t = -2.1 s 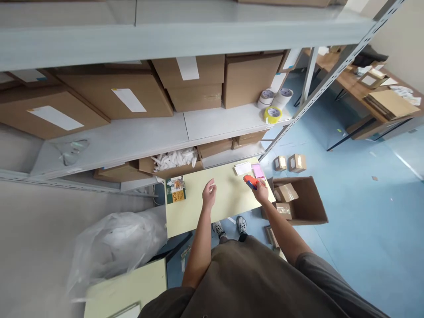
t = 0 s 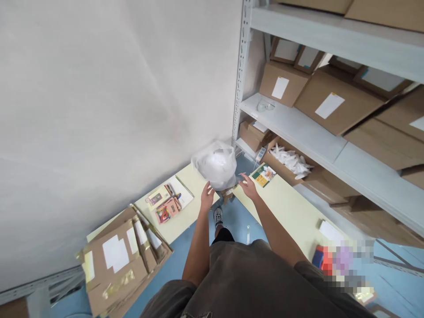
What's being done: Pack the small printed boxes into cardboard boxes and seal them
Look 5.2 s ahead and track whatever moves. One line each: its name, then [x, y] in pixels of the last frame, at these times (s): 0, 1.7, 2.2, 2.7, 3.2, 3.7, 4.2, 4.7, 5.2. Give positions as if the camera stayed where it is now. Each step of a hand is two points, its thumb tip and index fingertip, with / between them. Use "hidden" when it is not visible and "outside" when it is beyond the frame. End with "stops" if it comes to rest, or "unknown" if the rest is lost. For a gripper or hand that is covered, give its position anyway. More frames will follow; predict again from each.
white foam wrapping sheet: hidden [218, 159] [215, 168] [213, 161] [220, 150] [246, 148] [299, 183] [300, 207] [278, 210]
right hand: [239, 181]/[239, 173] [222, 155]/[221, 153] [218, 162]/[219, 161] [218, 158]/[218, 157] [230, 142]/[230, 145] [278, 148]/[277, 146] [355, 221]/[355, 221] [348, 258]/[343, 253] [318, 243]/[310, 244]

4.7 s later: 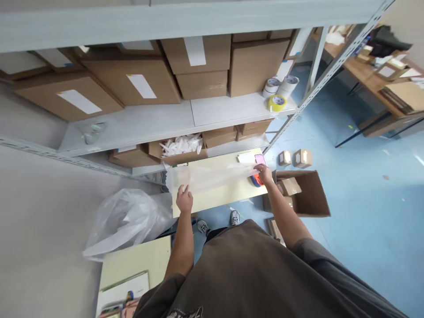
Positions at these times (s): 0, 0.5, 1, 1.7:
white foam wrapping sheet: [215, 175] [214, 189] [214, 191] [208, 193]
left hand: [188, 194]/[189, 185] [193, 210]/[191, 201] [195, 206]/[189, 199] [185, 194]/[179, 189]
right hand: [256, 171]/[253, 171] [245, 178]/[245, 182] [238, 185]/[238, 179] [215, 186]/[218, 178]

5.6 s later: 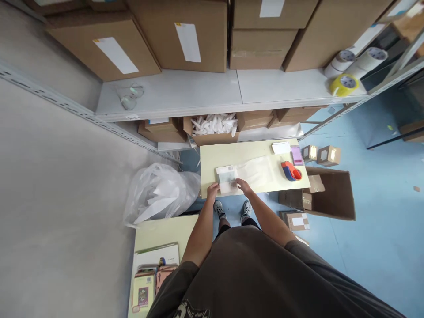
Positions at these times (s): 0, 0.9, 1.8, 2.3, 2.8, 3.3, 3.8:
white foam wrapping sheet: [244, 174] [243, 170] [239, 176] [226, 171] [208, 159] [212, 158] [212, 158]
small green and yellow printed box: [227, 178] [237, 171] [240, 176] [226, 170] [206, 158] hidden hidden
left hand: [221, 183]/[219, 182] [240, 177]/[238, 175] [242, 181]/[241, 179] unknown
right hand: [237, 179]/[234, 178] [248, 174]/[245, 173] [251, 179]/[248, 177] [235, 171]/[232, 171] [215, 159]/[215, 157] [216, 160]/[215, 152] [216, 179]/[209, 168]

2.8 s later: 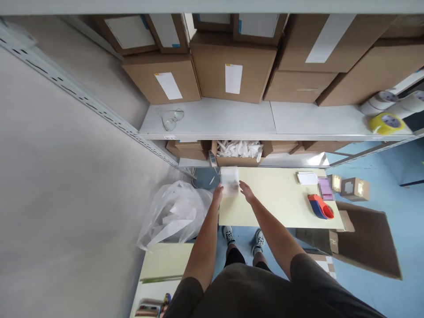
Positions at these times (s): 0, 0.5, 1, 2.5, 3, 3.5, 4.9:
brown cardboard box with white labels: hidden hidden outside outside outside outside [287, 205]
left hand: [223, 185]/[222, 182] [211, 192]/[208, 186] [218, 236]/[209, 226] outside outside outside [260, 206]/[255, 193]
right hand: [239, 183]/[237, 180] [245, 187]/[243, 177] [246, 209]/[239, 196] outside outside outside [294, 206]/[293, 193]

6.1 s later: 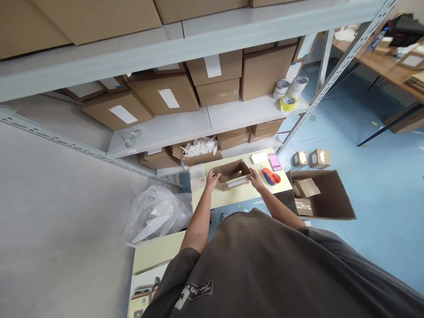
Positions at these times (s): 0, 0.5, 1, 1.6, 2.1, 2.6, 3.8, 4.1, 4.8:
orange and blue tape dispenser: [270, 177] [270, 177] [270, 177] [270, 177] [270, 177] [268, 174] [237, 176] [240, 176] [241, 177]

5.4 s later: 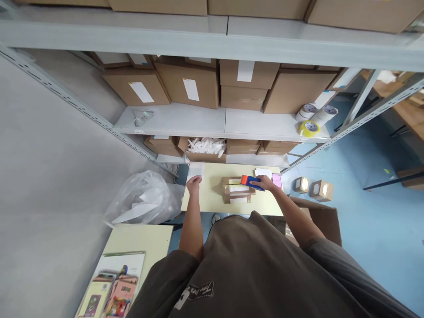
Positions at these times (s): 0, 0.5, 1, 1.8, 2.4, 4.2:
orange and blue tape dispenser: [251, 182] [251, 183] [265, 186] [243, 186] stops
left hand: [200, 177]/[201, 176] [227, 187]/[224, 179] [226, 187]/[226, 180] [227, 183]/[229, 182] [233, 178]/[229, 177] [222, 181]/[220, 178]
right hand: [250, 182]/[258, 185] [250, 184]/[257, 187] [263, 184]/[269, 189] [244, 189]/[246, 188] [246, 190]/[247, 190] [241, 188]/[246, 188]

